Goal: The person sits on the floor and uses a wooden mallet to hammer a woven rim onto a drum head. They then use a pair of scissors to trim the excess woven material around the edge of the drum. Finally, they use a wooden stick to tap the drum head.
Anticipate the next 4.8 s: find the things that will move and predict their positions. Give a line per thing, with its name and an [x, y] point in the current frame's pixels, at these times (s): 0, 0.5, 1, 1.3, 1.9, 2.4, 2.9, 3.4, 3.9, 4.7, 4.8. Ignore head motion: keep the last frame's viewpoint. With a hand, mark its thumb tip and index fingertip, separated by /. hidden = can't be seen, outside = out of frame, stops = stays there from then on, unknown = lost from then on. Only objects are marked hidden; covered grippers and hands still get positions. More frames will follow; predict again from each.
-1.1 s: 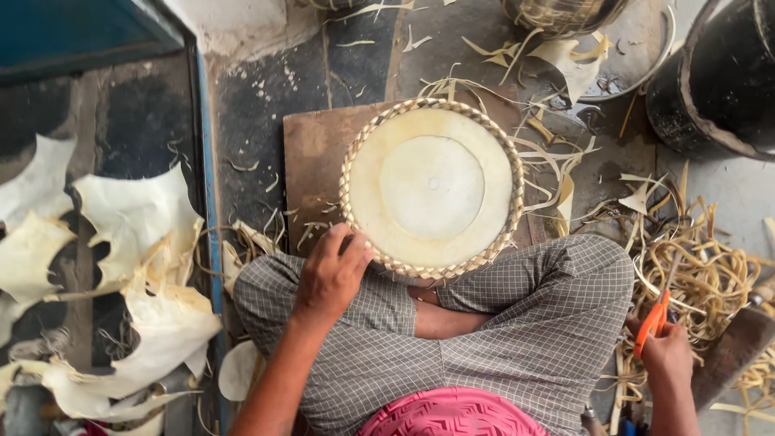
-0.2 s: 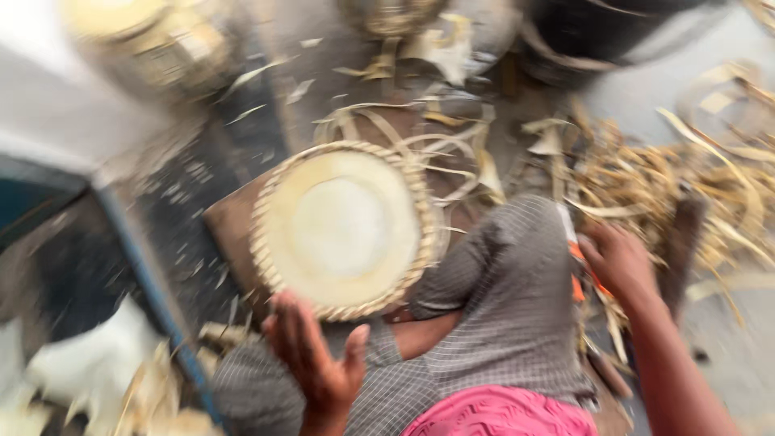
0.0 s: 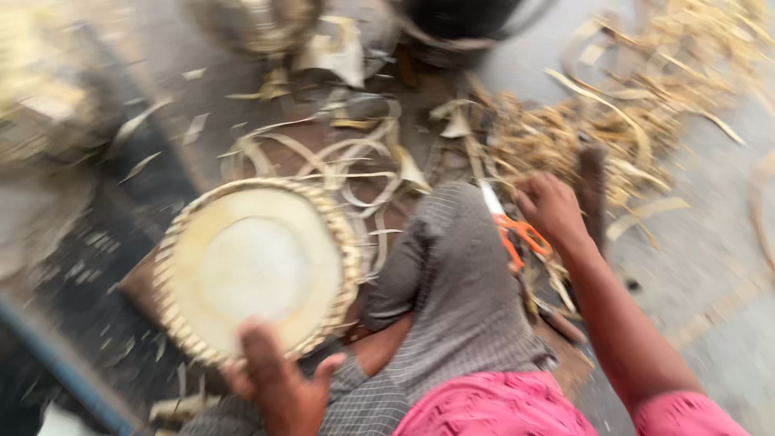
dark wooden mallet stick: [592, 212] [592, 209] [421, 178] [394, 135] [385, 201] [359, 132] [368, 118] [349, 171] [368, 203] [334, 208] [304, 193]
metal tabla drum with pale head and woven rim: [257, 271] [257, 271] [267, 266] [269, 267] [280, 280] [290, 285] [288, 280] [283, 275] [291, 274] [293, 280] [297, 279]
left hand: [340, 359]/[266, 326] [308, 337]/[236, 315] [238, 324]/[199, 318] [235, 322]/[202, 312] [221, 303]/[187, 291] [217, 317]/[189, 302] [216, 301]/[203, 281] [236, 313]/[205, 300] [224, 295]/[199, 275] [220, 294]/[204, 273] [222, 293]/[207, 272]
right hand: [521, 196]/[524, 186] [570, 224]/[602, 195] [424, 206]/[427, 177] [400, 181]/[409, 142] [375, 203]/[356, 135] [378, 158]/[369, 83] [386, 177]/[387, 92] [372, 204]/[361, 118] [367, 211]/[341, 152] [340, 211]/[313, 160] [324, 198]/[294, 134]

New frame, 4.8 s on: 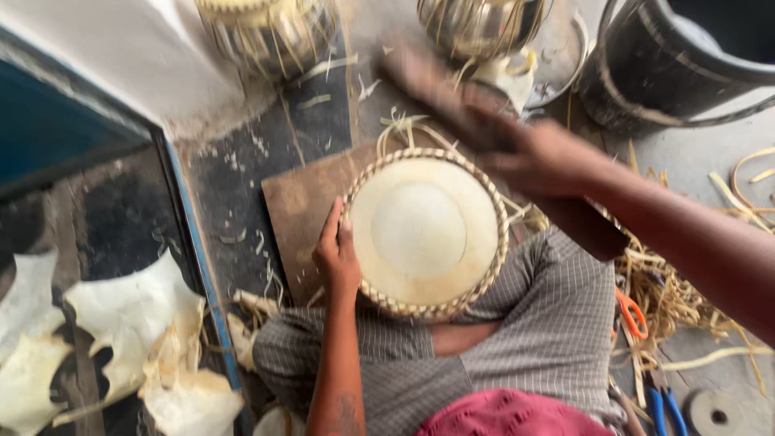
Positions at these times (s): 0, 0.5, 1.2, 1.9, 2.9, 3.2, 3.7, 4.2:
dark wooden mallet stick: [503, 151] [438, 132] [404, 166] [476, 161] [674, 285] [685, 329] hidden hidden
metal tabla drum with pale head and woven rim: [424, 233] [436, 238] [435, 242] [437, 234] [437, 232] [437, 232] [400, 227] [200, 100]
left hand: [345, 222]/[337, 199] [360, 220]/[351, 200] [379, 255]/[345, 236] [372, 252]/[345, 230] [405, 286]/[366, 250] [442, 324]/[395, 270] [362, 264]/[335, 238] [169, 150]/[134, 141]
right hand: [482, 170]/[476, 105] [435, 180]/[425, 122] [420, 217]/[401, 155] [456, 185]/[446, 115] [647, 297]/[698, 263] [662, 327]/[699, 301] [468, 224]/[479, 191] [275, 119]/[288, 73]

